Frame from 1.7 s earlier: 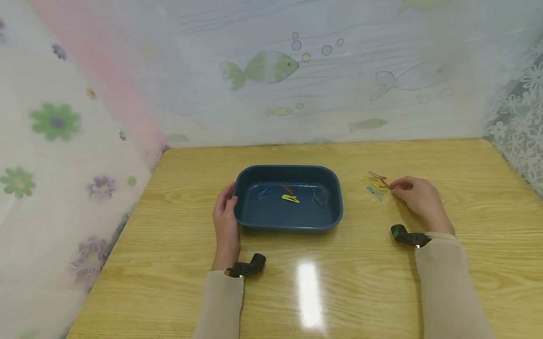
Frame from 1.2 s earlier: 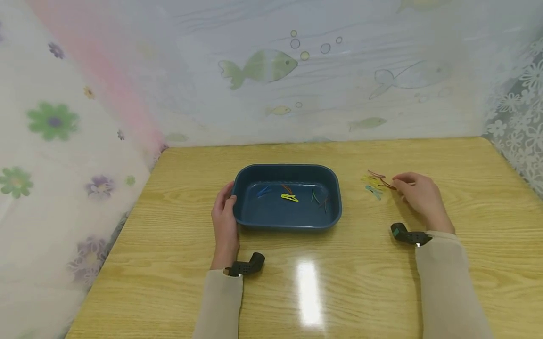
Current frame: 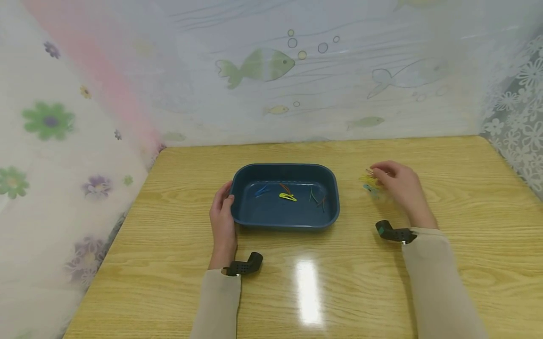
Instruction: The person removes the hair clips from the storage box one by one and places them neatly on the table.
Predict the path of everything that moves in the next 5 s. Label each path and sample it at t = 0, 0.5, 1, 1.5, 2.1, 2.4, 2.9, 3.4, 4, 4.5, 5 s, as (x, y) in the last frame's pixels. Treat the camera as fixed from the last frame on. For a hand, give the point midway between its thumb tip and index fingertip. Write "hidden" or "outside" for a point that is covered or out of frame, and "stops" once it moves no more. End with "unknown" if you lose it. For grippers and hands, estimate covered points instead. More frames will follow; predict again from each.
orange hair clip: (322, 202) (322, 202) (322, 202) (322, 202) (322, 202) hidden hidden hidden (316, 204) (315, 193) (321, 184)
right hand: (370, 168) (354, 168) (336, 173) (322, 185) (315, 191) (316, 192) (318, 199) (317, 206) (312, 203) (311, 192) (317, 179)

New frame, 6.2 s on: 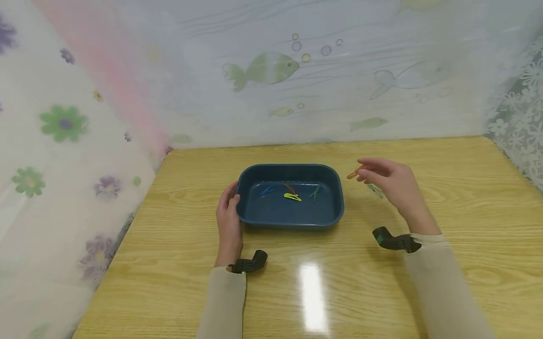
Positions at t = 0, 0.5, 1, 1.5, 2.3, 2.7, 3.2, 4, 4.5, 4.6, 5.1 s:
orange hair clip: (355, 173) (369, 171) (376, 170) (378, 172) (387, 176) (391, 176) (396, 177) (398, 180) stops
right hand: (357, 167) (373, 168) (380, 169) (382, 173) (393, 175) (396, 176) (401, 177) (400, 181) (397, 183) stops

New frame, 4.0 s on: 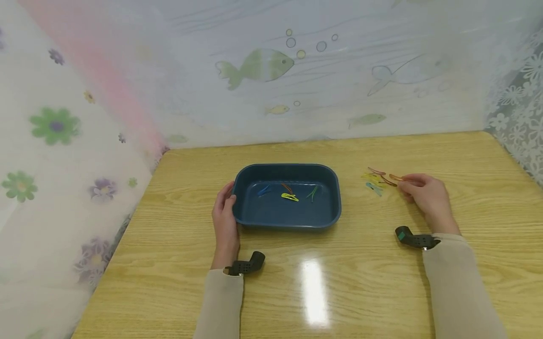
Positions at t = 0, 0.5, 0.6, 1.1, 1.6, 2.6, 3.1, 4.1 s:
right hand: (399, 179) (396, 181) (395, 181) (394, 182) (395, 178) (388, 169) (367, 173) (325, 181)

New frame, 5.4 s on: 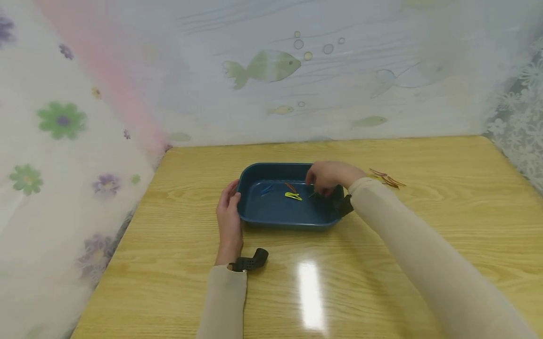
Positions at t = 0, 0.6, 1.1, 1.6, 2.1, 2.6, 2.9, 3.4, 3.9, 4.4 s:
green hair clip: (312, 193) (308, 193) (305, 193) (303, 191) (308, 186) (311, 184) (319, 181) (335, 174) (352, 175) (370, 176)
right hand: (310, 188) (308, 192) (306, 192) (304, 191) (310, 185) (313, 182) (322, 178) (337, 171) (356, 173) (375, 175)

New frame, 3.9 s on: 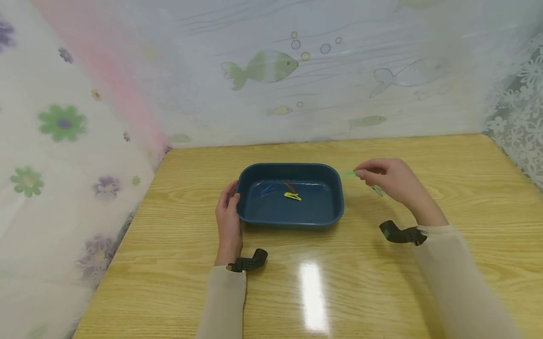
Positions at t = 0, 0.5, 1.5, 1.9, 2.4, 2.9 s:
green hair clip: (350, 174) (369, 175) (391, 186) (392, 189) stops
right hand: (355, 173) (373, 174) (395, 184) (396, 187) stops

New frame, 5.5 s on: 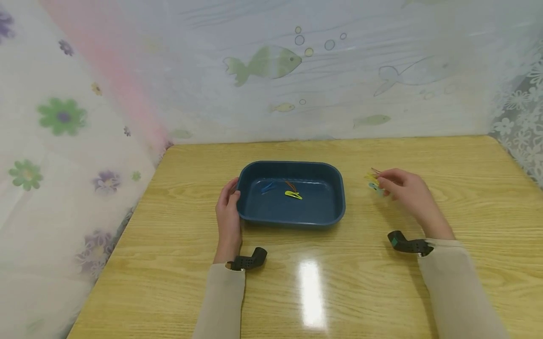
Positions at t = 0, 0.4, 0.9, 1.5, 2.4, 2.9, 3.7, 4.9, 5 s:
right hand: (374, 177) (362, 181) (349, 188) (342, 185) (308, 183) (288, 176) (286, 184) (289, 196) (291, 197)

